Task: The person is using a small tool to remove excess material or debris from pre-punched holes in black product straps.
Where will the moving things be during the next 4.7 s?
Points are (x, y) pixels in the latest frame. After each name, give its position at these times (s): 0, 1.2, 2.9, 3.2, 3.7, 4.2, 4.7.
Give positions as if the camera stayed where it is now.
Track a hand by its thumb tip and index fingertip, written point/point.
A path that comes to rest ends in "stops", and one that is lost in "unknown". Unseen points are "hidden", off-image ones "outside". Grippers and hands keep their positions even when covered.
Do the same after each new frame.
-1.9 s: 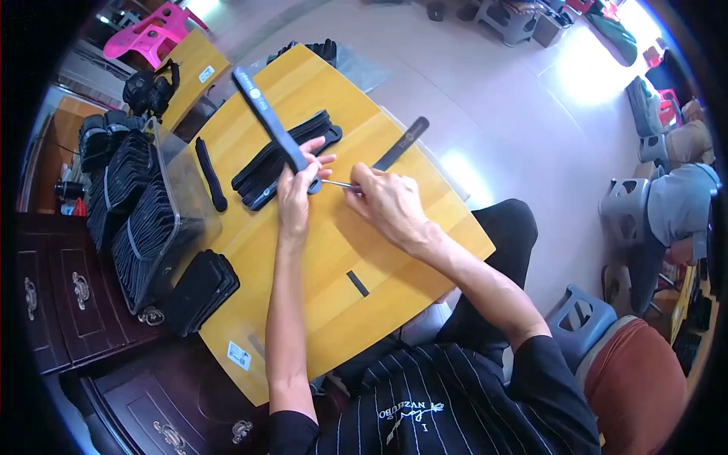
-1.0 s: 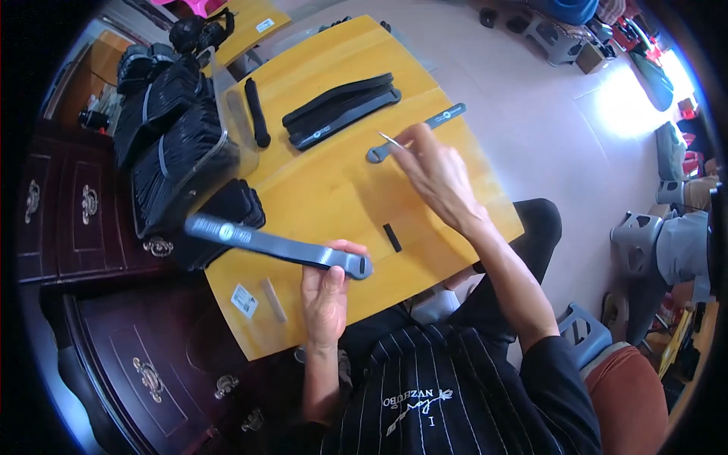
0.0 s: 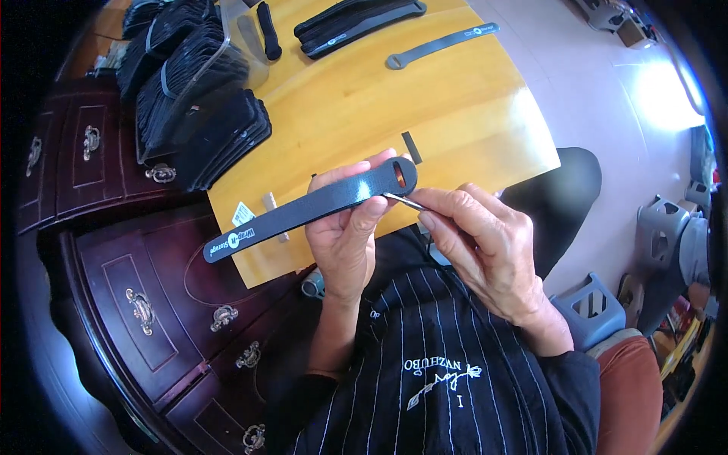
stack of black straps: (309, 208) (316, 217) (311, 210) (313, 218) (328, 207) (309, 175) (287, 177)
small purple-handled screwdriver: (417, 206) (418, 202) (403, 180) (406, 197) (396, 196) hidden hidden
left hand: (381, 198)/(359, 163) (386, 194)/(352, 168) (392, 202)/(363, 173) (413, 210)/(393, 178) (409, 220)/(416, 203) (369, 220)/(381, 209) (319, 201)/(353, 204)
right hand: (430, 221)/(425, 197) (438, 222)/(426, 192) (421, 193)/(418, 169) (434, 211)/(424, 189) (425, 206)/(415, 187) (443, 176)/(438, 135) outside/(308, 440)

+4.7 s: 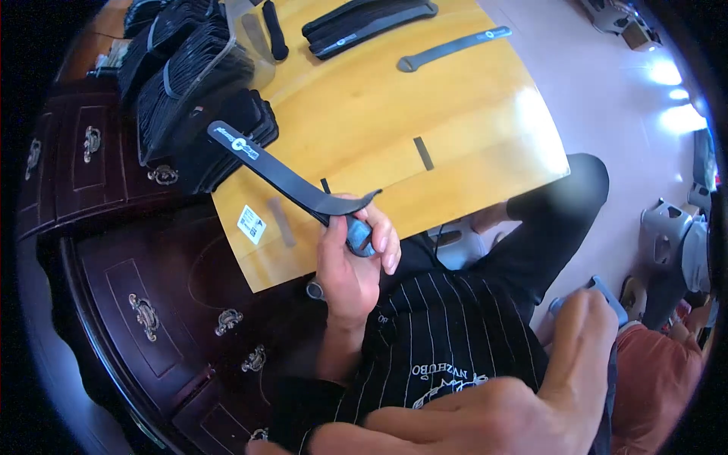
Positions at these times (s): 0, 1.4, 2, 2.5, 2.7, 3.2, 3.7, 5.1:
stack of black straps: (293, 188) (357, 167) (323, 176) (303, 195) (296, 205) (308, 231) (301, 234) (364, 283)
small purple-handled screwdriver: hidden (477, 75) (428, 84) (446, 111) (448, 183) (429, 222) (420, 221) (386, 190)
black strap with white logo: (291, 182) (524, 68) (483, 70) (472, 70) stops
left hand: (328, 212)/(363, 216) (363, 221)/(401, 218) (346, 216)/(376, 200) (347, 224)/(349, 187) (347, 216)/(348, 178) (380, 221)/(361, 182) (378, 216)/(354, 182) (373, 203)/(346, 207)
right hand: outside (482, 83)/(491, 85) (423, 91)/(442, 84) (448, 118)/(459, 113) (458, 191)/(453, 179) (439, 240)/(437, 214) (433, 236)/(428, 210) (397, 203)/(389, 184)

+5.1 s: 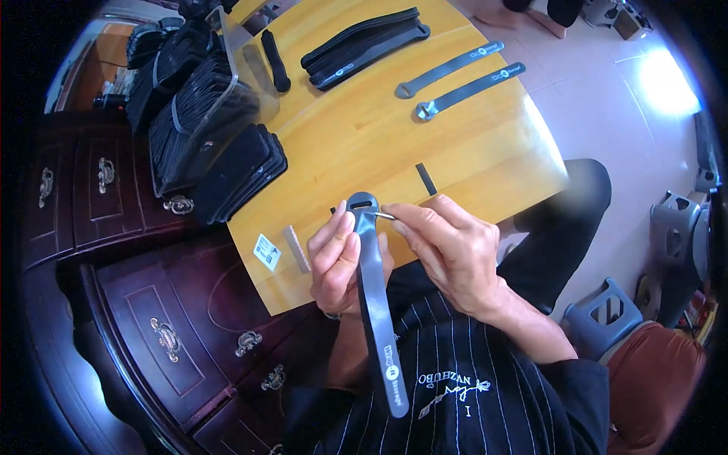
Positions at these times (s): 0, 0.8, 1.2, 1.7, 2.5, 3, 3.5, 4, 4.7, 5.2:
stack of black straps: (377, 305) (318, 267) (326, 274) (332, 244) (425, 249) (348, 236) (342, 236) (333, 235) (345, 281) (338, 272)
small purple-handled screwdriver: (394, 217) (399, 237) (413, 242) (449, 208) (678, 133) (506, 132) (457, 130) (460, 180) (433, 250) (431, 251)
black strap with white logo: hidden hidden hidden hidden (634, 103) (540, 116) (503, 119) (498, 127) stops
left hand: (382, 230)/(357, 236) (389, 248)/(378, 214) (416, 255)/(407, 235) (377, 255)/(394, 245) (440, 319)/(445, 325) (418, 269)/(417, 257) (385, 256)/(399, 240) (386, 236)/(377, 205) (408, 252)/(380, 223) (403, 249)/(372, 222)
right hand: (404, 229)/(396, 212) (422, 252)/(417, 230) (439, 249)/(438, 234) (428, 250)/(429, 220) (661, 115)/(656, 117) (503, 135)/(516, 136) (451, 136)/(468, 137) (466, 192)/(472, 185) (443, 269)/(439, 245) (446, 268)/(436, 241)

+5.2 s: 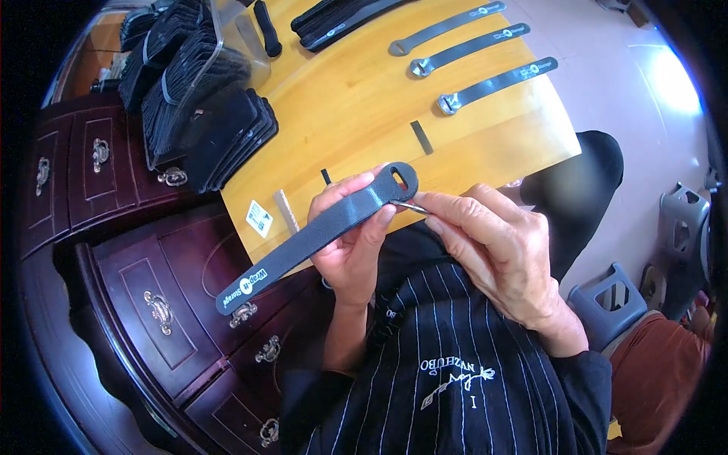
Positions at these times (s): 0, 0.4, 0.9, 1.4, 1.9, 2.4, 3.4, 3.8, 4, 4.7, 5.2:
stack of black straps: (318, 233) (354, 285) (324, 242) (342, 270) (355, 265) (310, 237) (316, 210) (316, 205) (315, 205) (319, 202) (324, 236)
small purple-handled screwdriver: (421, 209) (433, 177) (423, 211) (418, 206) (403, 186) (392, 178) (416, 192) (417, 192) (417, 191) (420, 186) (408, 187)
left hand: (391, 208)/(357, 178) (417, 223)/(390, 201) (401, 209)/(361, 181) (394, 205)/(363, 190) (388, 186)/(361, 178) (364, 187)/(336, 174) (391, 188)/(371, 163) (390, 189)/(370, 161) (391, 187)/(372, 160) (397, 183)/(380, 158) (392, 188)/(360, 168)
right hand: (439, 230)/(427, 198) (447, 199)/(442, 172) (442, 232)/(431, 201) (431, 220)/(417, 191) (413, 200)/(404, 179) (402, 189)/(394, 174) (428, 209)/(425, 183) (429, 209)/(426, 186) (428, 206)/(426, 185) (430, 200)/(428, 183) (418, 202)/(413, 179)

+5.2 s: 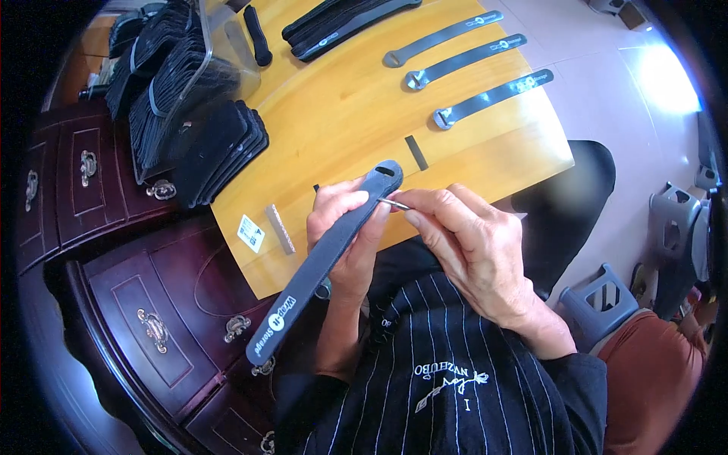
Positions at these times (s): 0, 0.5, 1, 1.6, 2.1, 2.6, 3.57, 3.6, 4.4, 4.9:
stack of black straps: (322, 258) (366, 258) (342, 281) (323, 231) (332, 248) (313, 239) (323, 267) (324, 270) (354, 285) (309, 202)
small purple-handled screwdriver: (406, 208) (395, 184) (471, 121) (466, 202) (476, 188) (452, 191) (430, 223) (430, 223) (417, 192) (423, 212)
left hand: (389, 208)/(357, 189) (380, 190)/(373, 176) (416, 232)/(402, 221) (406, 231)/(379, 195) (437, 252)/(409, 213) (407, 231)/(382, 196) (407, 219)/(375, 192) (407, 218)/(375, 193) (400, 205)/(372, 198) (419, 219)/(403, 187)
right hand: (416, 224)/(410, 200) (405, 194)/(398, 179) (476, 137)/(473, 129) (436, 229)/(434, 192) (452, 212)/(444, 204) (461, 208)/(453, 194) (444, 240)/(433, 212) (443, 239)/(432, 211) (426, 200)/(417, 179) (441, 228)/(434, 202)

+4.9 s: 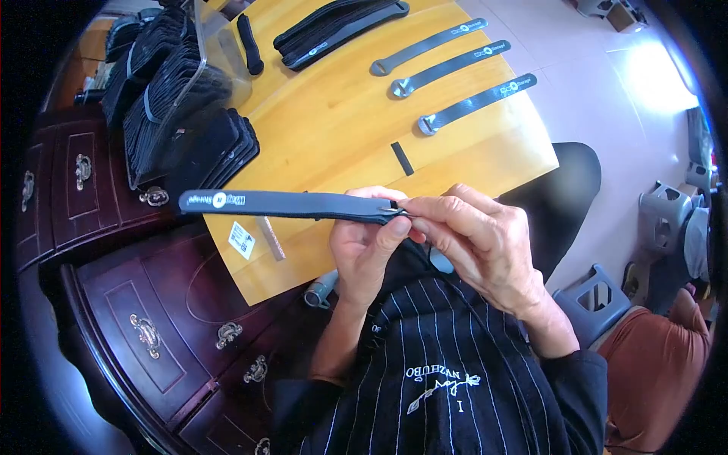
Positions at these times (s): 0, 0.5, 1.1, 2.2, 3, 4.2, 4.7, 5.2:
stack of black straps: (296, 205) (340, 173) (359, 132) (363, 148) (323, 205) (261, 131) stops
small purple-handled screwdriver: (405, 213) (391, 205) (426, 209) (416, 224) hidden (425, 165) (416, 198) (457, 157)
black strap with white logo: hidden hidden hidden hidden hidden (393, 210) (360, 215) (366, 194)
left hand: (401, 220)/(386, 190) (381, 217)/(406, 213) (385, 229)/(416, 205) (347, 195)/(409, 188) (322, 259)/(335, 250) (344, 198)/(320, 165) (321, 210)/(333, 188) (312, 215)/(314, 201)
right hand: (423, 227)/(415, 202) (415, 211)/(405, 188) (404, 232)/(396, 200) (400, 231)/(400, 220) unknown

